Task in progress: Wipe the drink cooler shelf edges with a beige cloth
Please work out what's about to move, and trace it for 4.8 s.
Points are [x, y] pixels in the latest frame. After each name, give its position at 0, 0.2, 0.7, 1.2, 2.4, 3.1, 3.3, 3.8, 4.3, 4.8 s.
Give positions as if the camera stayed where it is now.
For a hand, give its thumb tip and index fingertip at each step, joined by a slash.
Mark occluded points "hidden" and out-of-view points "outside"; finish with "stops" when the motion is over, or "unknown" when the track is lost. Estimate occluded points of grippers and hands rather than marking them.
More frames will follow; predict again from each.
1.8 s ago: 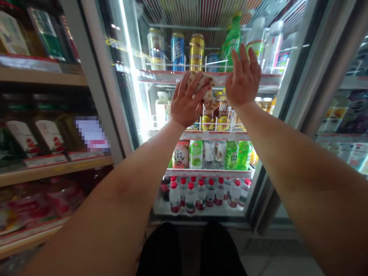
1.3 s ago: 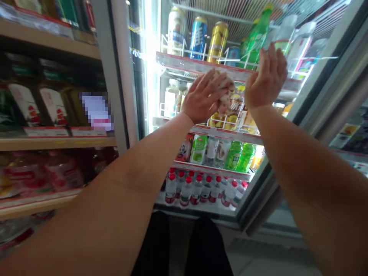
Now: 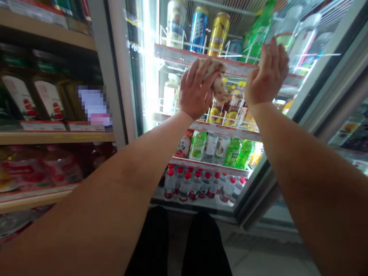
beige patterned cloth: [213, 78] [217, 89] [216, 85] [211, 81] [215, 92] [213, 90] [213, 86] [212, 86] [215, 94] [213, 88]
left hand: [212, 93]/[221, 78] [215, 96]/[222, 83] [215, 98]/[225, 85] [210, 95]/[219, 79] [212, 101]/[222, 88] [210, 99]/[220, 86] [210, 99]/[220, 85] [209, 99]/[220, 83] [212, 100]/[222, 89] [211, 100]/[220, 87]
right hand: [256, 72]/[262, 44] [257, 72]/[262, 44] [257, 74]/[262, 45] [257, 75]/[262, 47] [256, 77]/[261, 49] [256, 78]/[261, 50] stops

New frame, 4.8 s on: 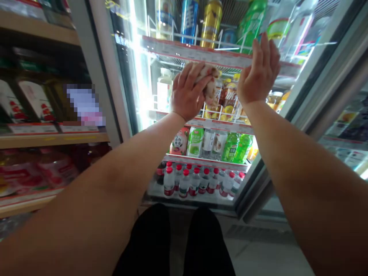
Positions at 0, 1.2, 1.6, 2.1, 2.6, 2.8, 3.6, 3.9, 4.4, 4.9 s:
beige patterned cloth: [206, 81] [207, 85] [206, 83] [206, 86] [203, 82] [204, 84] [203, 84] [203, 84] [205, 89] [198, 76]
left hand: [204, 94]/[213, 80] [205, 96]/[213, 82] [202, 95]/[211, 81] [205, 96]/[211, 83] [203, 94]/[206, 78] [204, 95]/[206, 79] [204, 96]/[208, 81] [203, 96]/[209, 81] [204, 99]/[212, 85] [197, 86]/[205, 70]
right hand: [250, 70]/[253, 40] [249, 70]/[252, 43] [249, 71]/[251, 43] [248, 73]/[250, 44] [248, 75]/[250, 46] [248, 75]/[251, 47] [248, 77]/[250, 48] [248, 78]/[250, 50] stops

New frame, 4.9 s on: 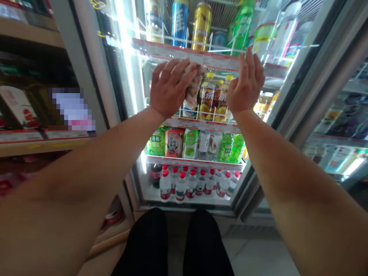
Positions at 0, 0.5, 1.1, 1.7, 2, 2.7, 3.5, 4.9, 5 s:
beige patterned cloth: [190, 79] [188, 69] [183, 69] [188, 77] [185, 80] [175, 71] [171, 75] [185, 92] [185, 91]
left hand: [189, 88]/[197, 73] [185, 82]/[192, 60] [184, 79]/[190, 63] [190, 94]/[196, 66] [188, 86]/[192, 76] [178, 76]/[176, 63] [178, 84]/[179, 75] [186, 100]/[194, 92] [186, 99]/[194, 92]

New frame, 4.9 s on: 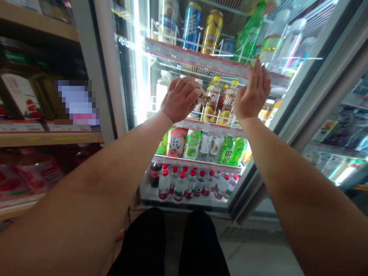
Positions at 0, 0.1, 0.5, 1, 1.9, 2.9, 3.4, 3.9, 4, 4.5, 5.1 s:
beige patterned cloth: [194, 94] [194, 92] [192, 77] [195, 72] [219, 72] [228, 78] [236, 81] [240, 75] [223, 86] [239, 82] [232, 86]
left hand: [195, 102]/[203, 95] [195, 100]/[203, 94] [194, 88]/[196, 70] [192, 87]/[207, 62] [215, 86]/[231, 64] [215, 91]/[234, 62] [197, 77]/[202, 50] stops
right hand: [245, 90]/[250, 66] [245, 90]/[250, 66] [245, 90]/[248, 66] [243, 89]/[248, 66] [244, 89]/[247, 66] [227, 93]/[228, 79] [234, 92]/[229, 74] [236, 85]/[235, 67] [225, 92]/[219, 76] [231, 91]/[231, 72] [228, 94]/[225, 77]

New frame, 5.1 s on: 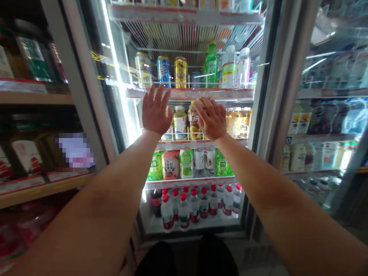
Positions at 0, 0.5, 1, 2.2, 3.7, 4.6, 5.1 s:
beige patterned cloth: [202, 109] [202, 111] [207, 109] [204, 107] [209, 110] [212, 112] [212, 114]
right hand: [201, 115]/[194, 103] [201, 118]/[193, 107] [203, 118]/[197, 106] [206, 116]/[197, 103] [208, 120]/[201, 106] [210, 122]/[206, 108] [210, 124]/[205, 110]

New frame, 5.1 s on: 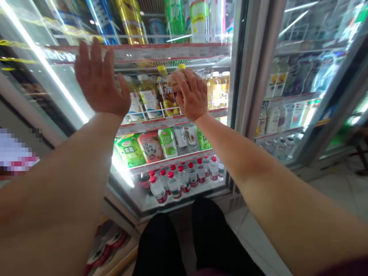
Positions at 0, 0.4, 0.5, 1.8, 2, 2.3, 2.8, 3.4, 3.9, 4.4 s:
beige patterned cloth: [181, 81] [179, 83] [177, 87] [172, 69] [166, 73] [162, 58] [160, 70] [175, 63] [169, 76] [176, 76]
left hand: [131, 85]/[113, 49] [126, 88]/[111, 50] [126, 88]/[112, 50] [124, 87]/[111, 52] [124, 86]/[112, 52] [126, 85]/[113, 52] [127, 86]/[114, 53] [128, 90]/[114, 55] [128, 90]/[113, 57] [129, 88]/[114, 59]
right hand: [180, 95]/[172, 76] [179, 99]/[168, 82] [178, 100]/[166, 84] [173, 83]/[158, 66] [170, 80]/[155, 68] [158, 66]/[149, 47] [161, 77]/[148, 58] [170, 77]/[163, 55] [169, 87]/[159, 67] [173, 88]/[166, 69]

